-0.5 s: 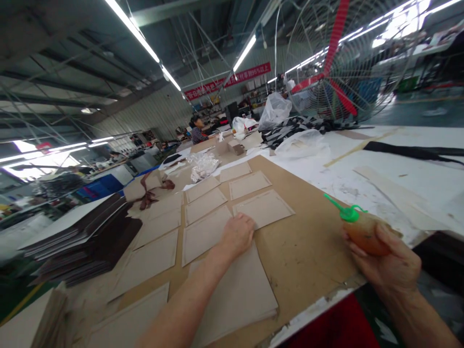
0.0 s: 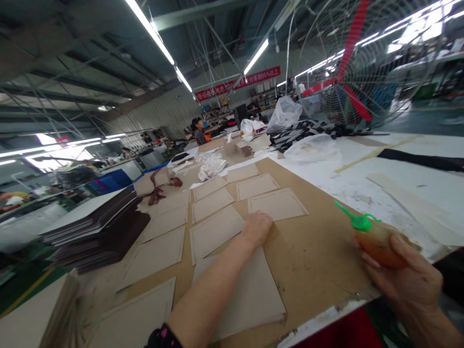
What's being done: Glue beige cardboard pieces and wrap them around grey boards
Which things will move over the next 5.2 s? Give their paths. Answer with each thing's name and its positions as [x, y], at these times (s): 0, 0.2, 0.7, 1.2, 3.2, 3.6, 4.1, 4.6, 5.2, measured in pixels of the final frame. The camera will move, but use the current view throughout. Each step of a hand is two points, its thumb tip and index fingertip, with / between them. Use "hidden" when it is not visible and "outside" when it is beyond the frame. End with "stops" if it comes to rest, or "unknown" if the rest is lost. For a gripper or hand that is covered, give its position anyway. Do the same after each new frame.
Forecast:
glue bottle with green nozzle: [378, 243] [381, 242] [373, 244] [369, 244] hidden [324, 248] [303, 261] [218, 292] [201, 319]
beige cardboard sheet: [245, 290] [245, 290] [245, 290] [240, 293] [226, 294] [230, 309] [232, 319] stops
left hand: [272, 227]/[268, 224] [250, 221]/[252, 217] outside/[241, 326] outside/[241, 342] [207, 331]/[200, 318] [206, 330]/[202, 312] outside outside/[243, 345] outside
right hand: [387, 237]/[379, 225] [392, 247]/[387, 234] [378, 250]/[382, 236] [374, 249]/[381, 239] unknown

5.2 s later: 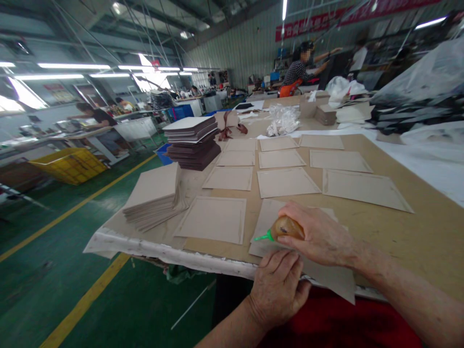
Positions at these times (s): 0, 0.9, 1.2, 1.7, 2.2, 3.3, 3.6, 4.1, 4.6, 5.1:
glue bottle with green nozzle: [286, 229] [298, 200] [289, 227] [294, 232] [303, 196] [363, 209] [336, 200] [412, 237] [438, 286] [460, 317]
left hand: [307, 284]/[305, 264] [305, 282]/[306, 261] [305, 284]/[305, 262] [307, 282]/[304, 262] [307, 280]/[305, 261] [304, 274]/[305, 258] stops
right hand: [283, 232]/[282, 220] [292, 205]/[296, 198] [286, 233]/[284, 220] [291, 235]/[289, 223] [295, 201]/[303, 195] [351, 215]/[359, 206] [329, 210]/[336, 199] [399, 243]/[399, 228] [419, 286]/[409, 259] [441, 323]/[429, 287]

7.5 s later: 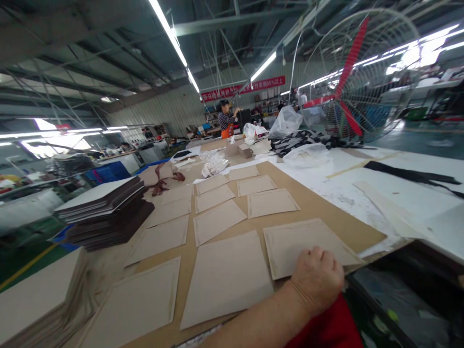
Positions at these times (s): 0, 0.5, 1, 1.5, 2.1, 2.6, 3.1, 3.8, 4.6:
glue bottle with green nozzle: hidden hidden [354, 268] [332, 264] [330, 263] [337, 265] [335, 268] [287, 257] [206, 299]
beige cardboard sheet: [307, 246] [304, 238] stops
beige cardboard sheet: [227, 276] [227, 276] [227, 276] [228, 281] [226, 284] [228, 287] [224, 293] [227, 289] [227, 289]
left hand: [337, 270]/[331, 271] [331, 262]/[326, 262] [237, 317]/[235, 295] [224, 330]/[226, 310] outside [231, 317]/[241, 335] [229, 333]/[240, 347] outside [247, 334]/[246, 314]

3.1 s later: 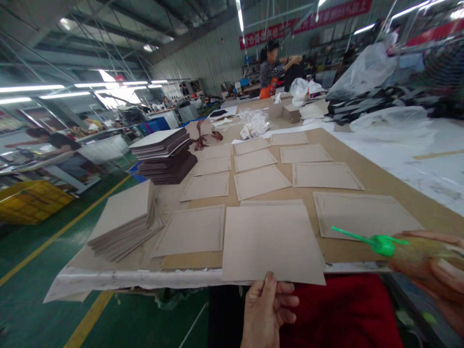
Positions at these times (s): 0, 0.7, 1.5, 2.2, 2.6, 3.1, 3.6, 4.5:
glue bottle with green nozzle: [423, 259] [359, 231] [258, 243] [256, 254] [259, 242] [257, 210] [260, 200] [327, 194]
left hand: [276, 274]/[279, 285] [301, 311]/[298, 307] [287, 278]/[286, 264] [283, 280]/[286, 271] [285, 279]/[286, 264] [284, 277]/[285, 260] [284, 278]/[285, 261] [279, 273]/[285, 259]
right hand: [420, 252]/[408, 238] [348, 230]/[349, 213] [258, 252]/[253, 243] [253, 263]/[248, 252] [257, 249]/[251, 238] [256, 218]/[255, 208] [257, 207]/[258, 197] [319, 202]/[324, 193]

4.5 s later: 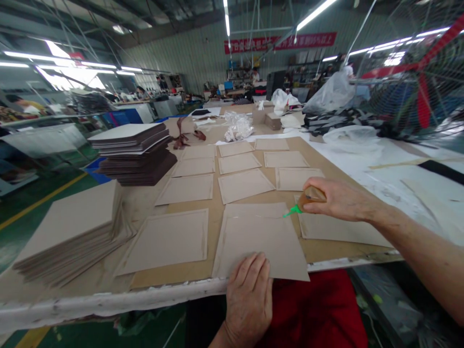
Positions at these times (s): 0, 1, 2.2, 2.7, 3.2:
glue bottle with green nozzle: [310, 198] [310, 200] [343, 235] [363, 258] [375, 263]
right hand: [303, 206]/[307, 197] [303, 206]/[306, 197] [333, 242]/[329, 228] [359, 272]/[350, 249] [360, 270]/[352, 246]

